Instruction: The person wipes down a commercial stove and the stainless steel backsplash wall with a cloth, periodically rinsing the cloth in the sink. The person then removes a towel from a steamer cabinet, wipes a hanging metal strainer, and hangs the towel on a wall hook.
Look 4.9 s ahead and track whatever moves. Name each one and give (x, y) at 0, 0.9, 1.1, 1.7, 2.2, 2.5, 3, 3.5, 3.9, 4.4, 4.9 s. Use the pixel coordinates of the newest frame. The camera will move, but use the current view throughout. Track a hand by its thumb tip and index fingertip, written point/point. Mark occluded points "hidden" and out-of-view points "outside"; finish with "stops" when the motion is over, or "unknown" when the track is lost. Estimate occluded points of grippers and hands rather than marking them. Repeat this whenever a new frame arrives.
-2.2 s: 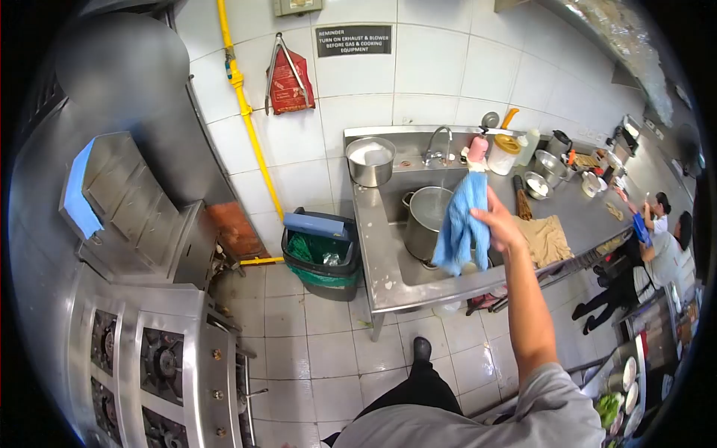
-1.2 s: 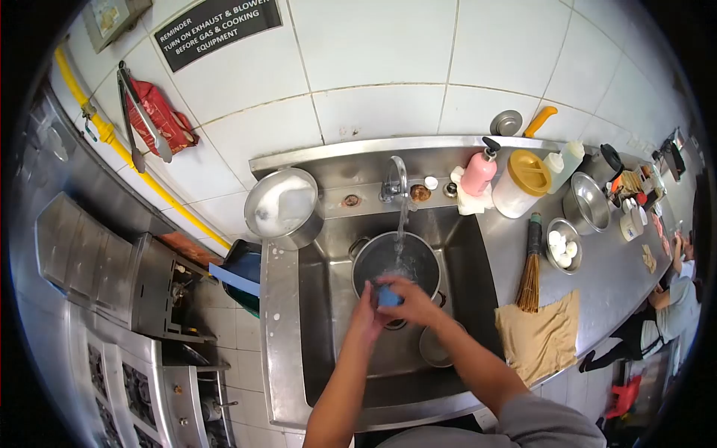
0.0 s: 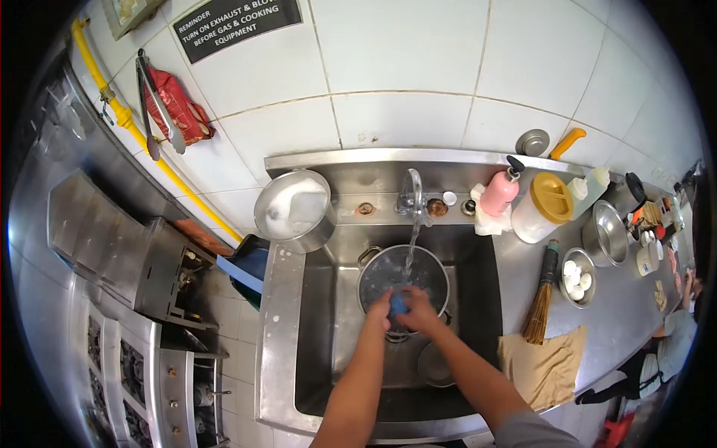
small blue cloth: (398, 304) (394, 293) (419, 303) (400, 307) (402, 288) (399, 283) (394, 272) (423, 278) (413, 284) (417, 275) (414, 305)
left hand: (393, 288)/(396, 293) (377, 286)/(379, 285) (399, 302)/(408, 305) (387, 282)/(397, 283) (390, 281)/(390, 281) (403, 286)/(403, 282) (382, 257)/(389, 266) (412, 247)/(416, 254) (405, 269)/(421, 267) (438, 287)/(432, 276) (420, 312)/(409, 306)
right hand: (397, 314)/(399, 302) (408, 278)/(415, 276) (399, 302)/(408, 299) (392, 294)/(398, 291) (419, 282)/(420, 267) (401, 308)/(404, 293) (390, 290)/(396, 265) (432, 254)/(420, 254) (403, 265)/(395, 246) (395, 264)/(397, 269) (400, 275)/(408, 289)

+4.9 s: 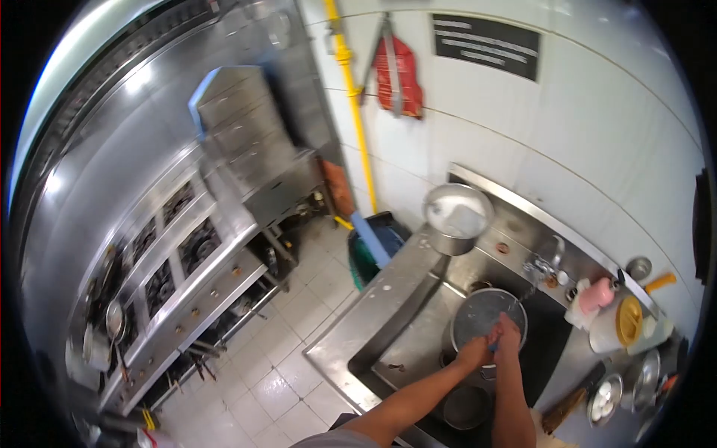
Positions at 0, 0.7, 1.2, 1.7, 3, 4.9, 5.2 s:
small blue cloth: (494, 342) (246, 396) outside outside (137, 327) hidden hidden
left hand: (493, 351)/(487, 342) (261, 400)/(263, 399) outside outside outside unknown
right hand: (503, 312)/(501, 325) (514, 287)/(514, 290) (520, 255)/(513, 249) (260, 337)/(255, 329) (136, 327)/(135, 321) (175, 432)/(179, 432) outside

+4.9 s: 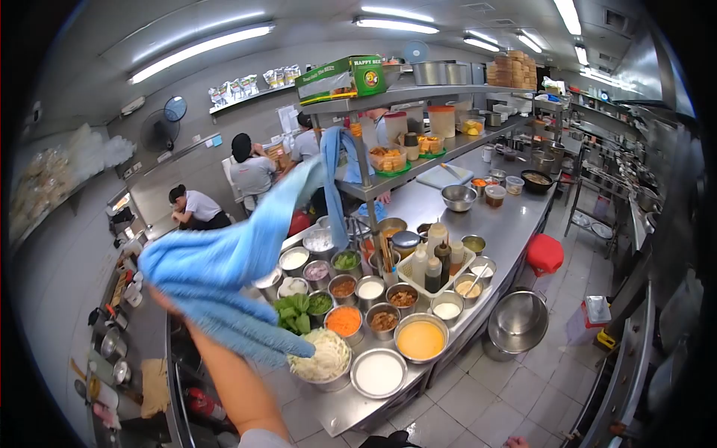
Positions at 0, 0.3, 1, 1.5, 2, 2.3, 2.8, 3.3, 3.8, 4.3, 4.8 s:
large blue cloth: (224, 274) (225, 438) outside outside outside outside outside outside outside outside outside
left hand: (159, 275)/(165, 241) (209, 422)/(181, 406) outside unknown
right hand: (510, 441)/(507, 441) (461, 430)/(455, 424) outside unknown

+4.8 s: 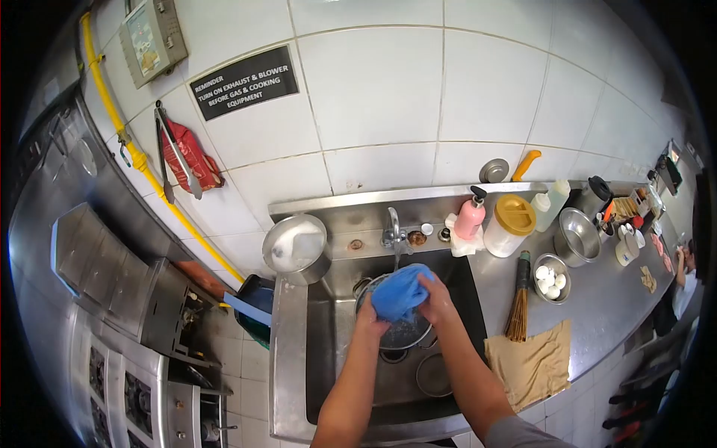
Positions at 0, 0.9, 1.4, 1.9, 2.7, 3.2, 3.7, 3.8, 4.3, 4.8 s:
large blue cloth: (400, 292) (390, 292) (402, 303) (383, 289) (442, 373) (334, 407) outside outside outside hidden
left hand: (375, 283)/(391, 280) (367, 265)/(386, 268) (408, 279)/(404, 278) (365, 274)/(374, 275) (440, 377)/(439, 367) (328, 409)/(308, 390) outside outside unknown
right hand: (413, 280)/(408, 271) (389, 286)/(390, 275) (400, 279)/(386, 286) (390, 297)/(395, 282) (417, 349)/(411, 349) (321, 390)/(314, 380) outside outside outside unknown

